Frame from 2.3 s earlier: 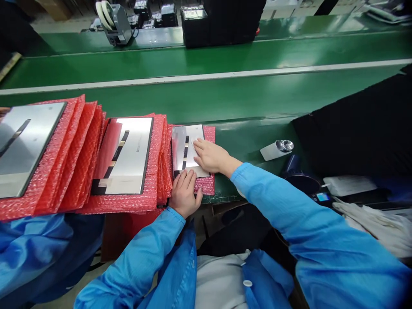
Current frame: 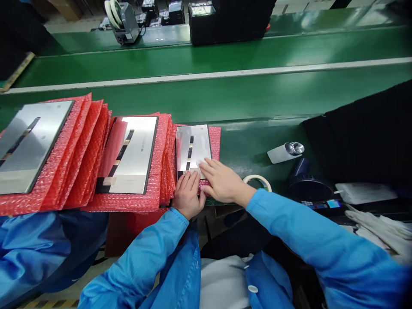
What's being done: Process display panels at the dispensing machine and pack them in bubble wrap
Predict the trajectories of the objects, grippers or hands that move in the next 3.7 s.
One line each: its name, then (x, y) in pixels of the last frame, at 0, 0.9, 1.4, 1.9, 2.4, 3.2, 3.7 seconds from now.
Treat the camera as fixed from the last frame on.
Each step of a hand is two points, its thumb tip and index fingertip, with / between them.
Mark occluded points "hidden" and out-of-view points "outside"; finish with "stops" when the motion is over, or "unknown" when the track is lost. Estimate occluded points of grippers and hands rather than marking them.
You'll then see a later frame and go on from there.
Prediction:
white wiping cloth: hidden hidden (197, 136) hidden hidden (205, 158) (203, 159)
right hand: (198, 183)/(196, 163) (195, 180)/(197, 160) (188, 159)/(194, 144) (188, 166)/(193, 150) (190, 170)/(195, 152) (197, 175)/(200, 159) (195, 179)/(200, 161)

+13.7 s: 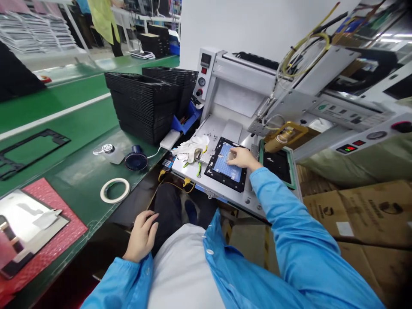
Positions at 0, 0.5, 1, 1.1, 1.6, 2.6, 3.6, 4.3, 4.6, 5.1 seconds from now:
white wiping cloth: (48, 219) (48, 219) (48, 219) (48, 219) (80, 217) (66, 215) (59, 201) (48, 205) (55, 209) (53, 207)
left hand: (155, 222)/(159, 214) (151, 219)/(154, 208) (61, 227)/(59, 219) (64, 228)/(59, 219) (73, 231)/(71, 219) (81, 229)/(69, 216) (78, 231)/(74, 215) (73, 235)/(69, 221) stops

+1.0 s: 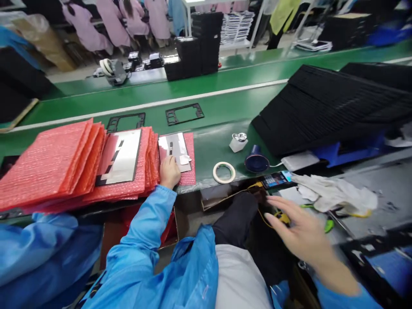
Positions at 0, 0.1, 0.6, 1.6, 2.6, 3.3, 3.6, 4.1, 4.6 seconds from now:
white wiping cloth: (185, 160) (185, 160) (190, 168) (185, 160) (186, 149) (182, 147) (183, 152) (182, 151) (185, 155)
left hand: (176, 163)/(177, 158) (177, 165)/(177, 157) (182, 172)/(183, 163) stops

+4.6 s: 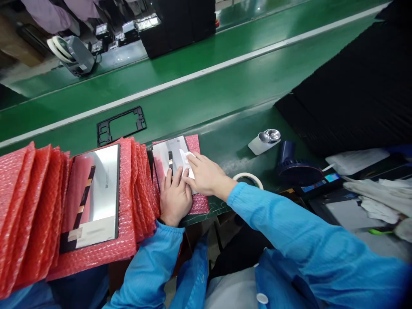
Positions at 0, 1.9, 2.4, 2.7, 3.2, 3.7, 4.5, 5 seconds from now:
white wiping cloth: (187, 160) (247, 132) (219, 143) (206, 148) (188, 154) (194, 157) (193, 156) (186, 155)
right hand: (181, 174)/(184, 157) (247, 145)/(241, 135) unknown

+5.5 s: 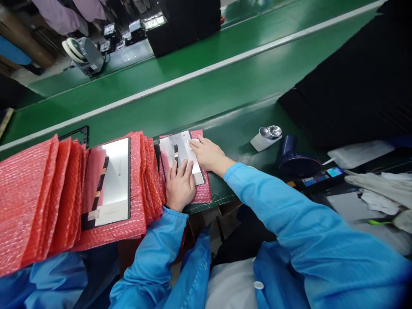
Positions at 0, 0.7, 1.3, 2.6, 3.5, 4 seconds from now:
white wiping cloth: (194, 143) (190, 153) (189, 155) (185, 153) (179, 154) (178, 155)
right hand: (196, 154)/(190, 147) (190, 167)/(187, 156) (185, 167)/(186, 156) (180, 163)/(182, 150) (171, 169)/(176, 151) (171, 168)/(174, 152)

